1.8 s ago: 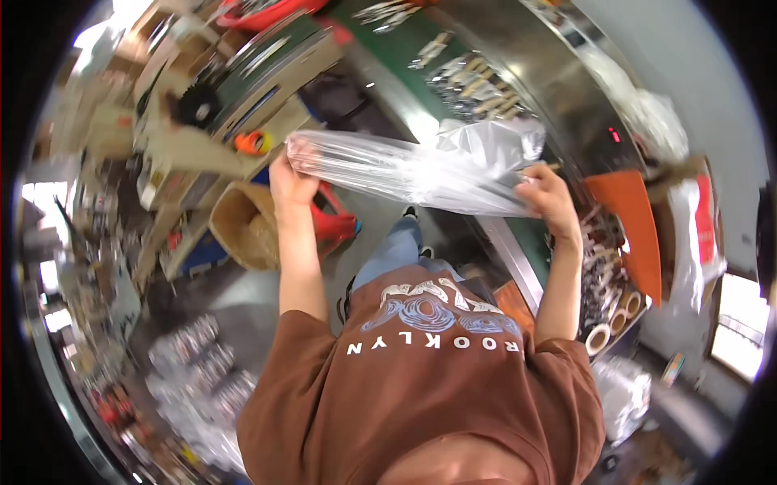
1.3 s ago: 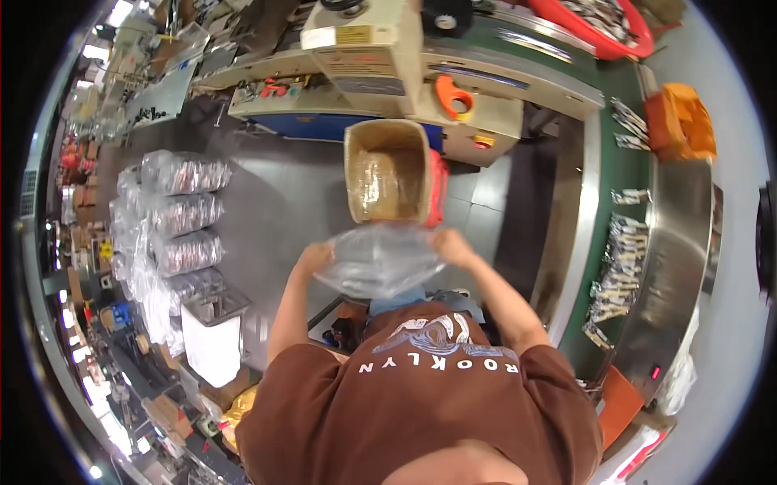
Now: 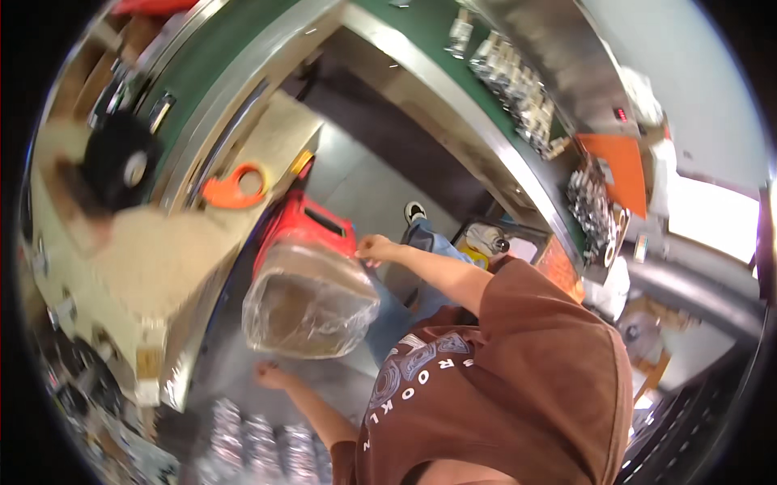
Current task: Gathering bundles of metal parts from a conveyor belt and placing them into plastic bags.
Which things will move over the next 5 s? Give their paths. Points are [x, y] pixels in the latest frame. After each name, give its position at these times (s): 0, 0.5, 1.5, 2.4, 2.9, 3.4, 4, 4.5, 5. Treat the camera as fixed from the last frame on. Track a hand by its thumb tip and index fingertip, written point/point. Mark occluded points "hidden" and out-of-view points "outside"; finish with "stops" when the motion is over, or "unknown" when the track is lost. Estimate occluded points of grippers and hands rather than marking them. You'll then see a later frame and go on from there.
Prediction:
bundle of wrapped utensils: [512, 87] [512, 87] [536, 96] [471, 97] [275, 299] hidden hidden hidden hidden
bundle of wrapped utensils: [588, 196] [588, 196] [588, 196] [588, 196] [588, 196] [588, 196] [582, 186] [563, 163] [566, 140]
left hand: [263, 364]/[263, 361] [462, 133]/[455, 126] [510, 99]/[497, 75] [463, 162]/[396, 136] [295, 298]/[283, 302] [445, 152]/[433, 137] [584, 193]/[561, 165] [558, 178]/[539, 142] [568, 130]/[539, 116]
right hand: [365, 249]/[364, 248] [575, 190]/[574, 192] [529, 112]/[534, 124] [460, 143]/[435, 114] [276, 310]/[285, 300] [563, 166]/[564, 163] [578, 197]/[574, 205] [558, 164]/[560, 183] [572, 144]/[560, 143]

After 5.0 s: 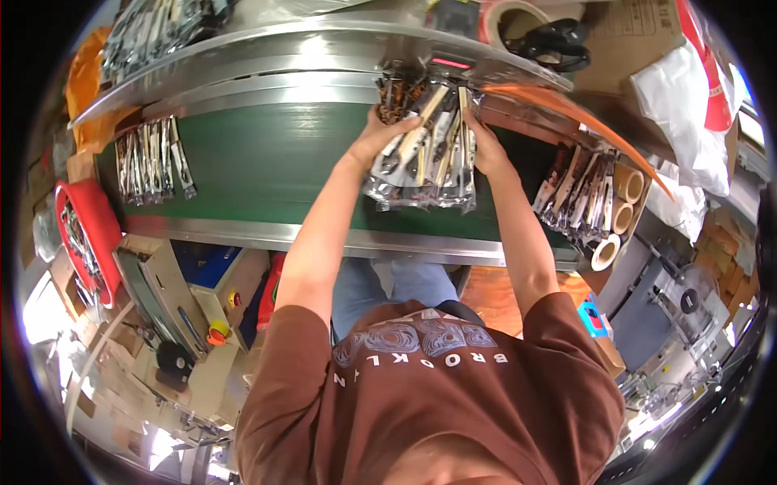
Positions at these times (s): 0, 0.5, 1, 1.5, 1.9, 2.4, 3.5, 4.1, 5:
bundle of wrapped utensils: [422, 143] [299, 262] [275, 394] [293, 343] [280, 359] hidden hidden hidden hidden
bundle of wrapped utensils: [577, 192] [577, 192] [577, 192] [577, 192] [577, 192] [577, 192] [464, 181] [370, 236] [284, 374]
left hand: [417, 124]/[383, 108] [311, 297]/[277, 258] [273, 388]/[270, 376] [291, 338]/[278, 324] [288, 364]/[280, 352] [219, 289]/[220, 275] [475, 202]/[452, 178] [377, 260]/[329, 228] [317, 383]/[322, 381]
right hand: [468, 112]/[454, 113] [311, 246]/[307, 225] [275, 406]/[273, 384] [300, 352]/[299, 344] [230, 374]/[223, 372] [498, 211]/[502, 209] [471, 205]/[488, 190] [374, 222]/[371, 215] [282, 371]/[260, 366]

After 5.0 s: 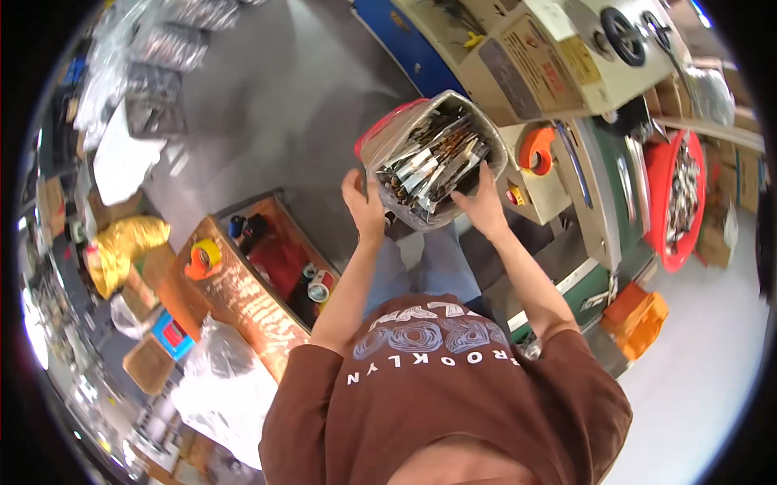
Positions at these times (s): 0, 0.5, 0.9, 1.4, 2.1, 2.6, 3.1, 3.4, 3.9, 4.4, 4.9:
clear plastic liner bag: [435, 158] [443, 153] [435, 161] [313, 340] [280, 388] [284, 365] [290, 363] [281, 377] [295, 376] [310, 409] [345, 467]
bundle of wrapped utensils: [435, 158] [443, 143] [440, 152] hidden hidden hidden hidden hidden hidden hidden hidden
orange tape dispenser with yellow roll: [203, 258] [203, 258] [203, 258] [203, 258] [205, 258] [288, 433] [258, 436] [243, 423] [292, 462] [308, 467] [320, 473]
left hand: [371, 179]/[358, 170] [399, 162]/[378, 164] [410, 132]/[402, 131] [331, 339]/[321, 337] [290, 385]/[292, 379] [285, 361]/[282, 354] [299, 359]/[299, 349] [288, 367]/[285, 362] [282, 365]/[276, 356] [282, 396]/[289, 392] [326, 447]/[317, 444]
right hand: [451, 193]/[483, 161] [428, 183]/[401, 163] [478, 197]/[469, 194] [311, 335]/[300, 343] [221, 260]/[213, 244] [288, 430]/[287, 416] [244, 431]/[240, 421] [232, 415]/[225, 403] [273, 461]/[274, 454] [283, 471]/[284, 464] [280, 461]/[279, 443]

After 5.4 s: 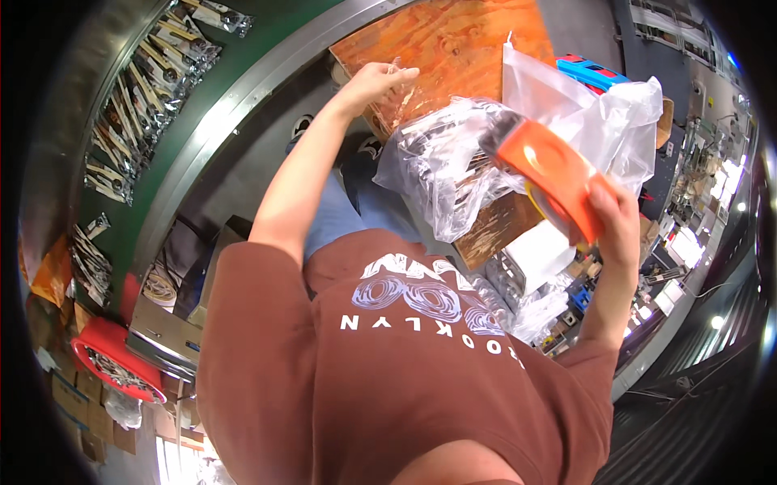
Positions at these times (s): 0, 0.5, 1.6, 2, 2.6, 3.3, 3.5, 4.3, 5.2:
clear plastic liner bag: [447, 164] [447, 164] [461, 170] [450, 164] [485, 153] [485, 153] [485, 153] [485, 153] [455, 160]
orange tape dispenser with yellow roll: [549, 176] [526, 165] [491, 245] [498, 237] stops
left hand: [411, 70]/[410, 87] [472, 180]/[469, 176] [435, 193]/[428, 173] [459, 138]/[452, 109] unknown
right hand: [592, 192]/[571, 187] [544, 142]/[535, 156] [471, 239]/[481, 236] [491, 190]/[479, 177] [416, 13]/[408, 12] outside outside outside [448, 152]/[488, 185]

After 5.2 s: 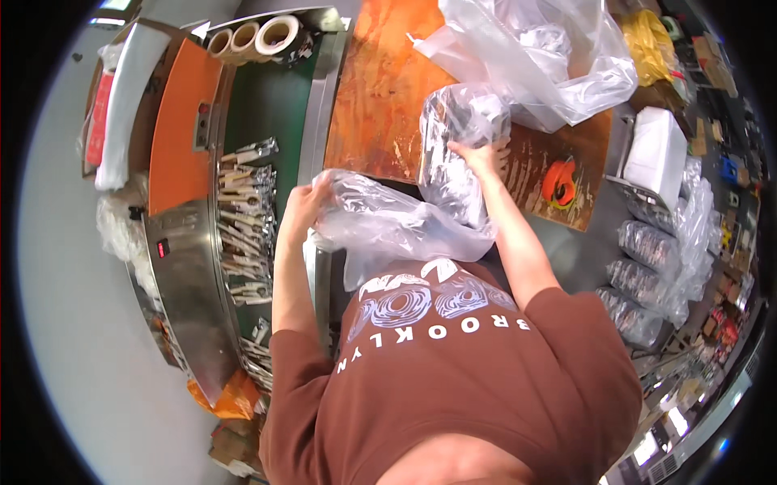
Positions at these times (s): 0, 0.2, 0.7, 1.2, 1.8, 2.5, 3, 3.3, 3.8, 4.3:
clear plastic liner bag: [464, 148] [468, 151] [480, 153] [480, 153] [489, 149] [491, 269] [462, 280] [430, 235] [458, 162] [516, 139]
clear plastic outer bag: [395, 228] [361, 212] [381, 175] [262, 278] [337, 304] [379, 349] [401, 331] [390, 259] [462, 164] [512, 138]
left hand: [329, 181]/[330, 198] [271, 153]/[282, 178] [389, 76]/[366, 100] [265, 323]/[235, 310] [363, 243]/[361, 254] [378, 244]/[377, 264] [468, 243]/[452, 245] [444, 319]/[426, 316] [455, 250]/[455, 243] [408, 175]/[422, 169]
right hand: [455, 147]/[515, 140] [472, 144]/[499, 132] [440, 174]/[435, 170] [264, 138]/[253, 111] [502, 137]/[534, 121] [474, 237]/[459, 236] [446, 259]/[435, 256] [428, 189]/[423, 198] [460, 156]/[457, 151] [520, 133]/[525, 116]

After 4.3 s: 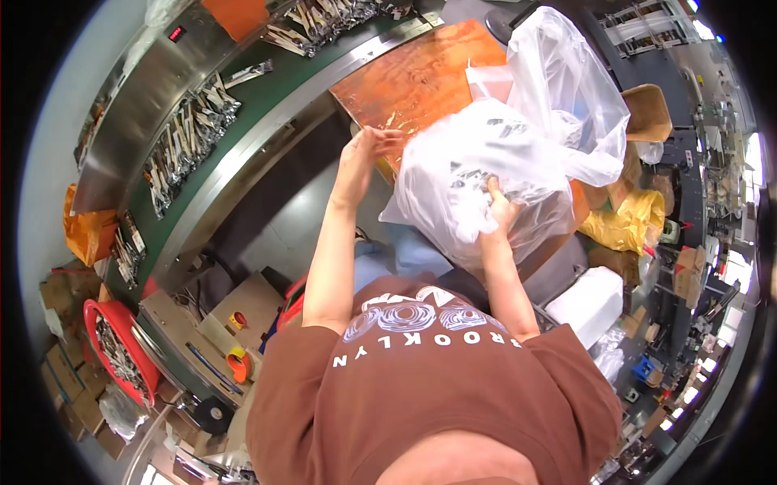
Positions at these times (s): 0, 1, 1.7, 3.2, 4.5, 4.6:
orange tape dispenser with yellow roll: [502, 243] [502, 243] [502, 243] [510, 223] [492, 262] [492, 262]
clear plastic outer bag: [480, 182] [446, 161] [438, 153] [434, 160] [413, 138] [411, 134]
left hand: [377, 130]/[390, 140] [438, 182]/[405, 145] [438, 173]/[432, 156] [429, 180]/[430, 168] [395, 103]/[387, 103] [385, 108]/[382, 107]
right hand: [490, 180]/[502, 174] [483, 225]/[478, 187] [455, 147]/[450, 132] [504, 232]/[506, 223] [412, 158]/[442, 162] [403, 139]/[425, 142]

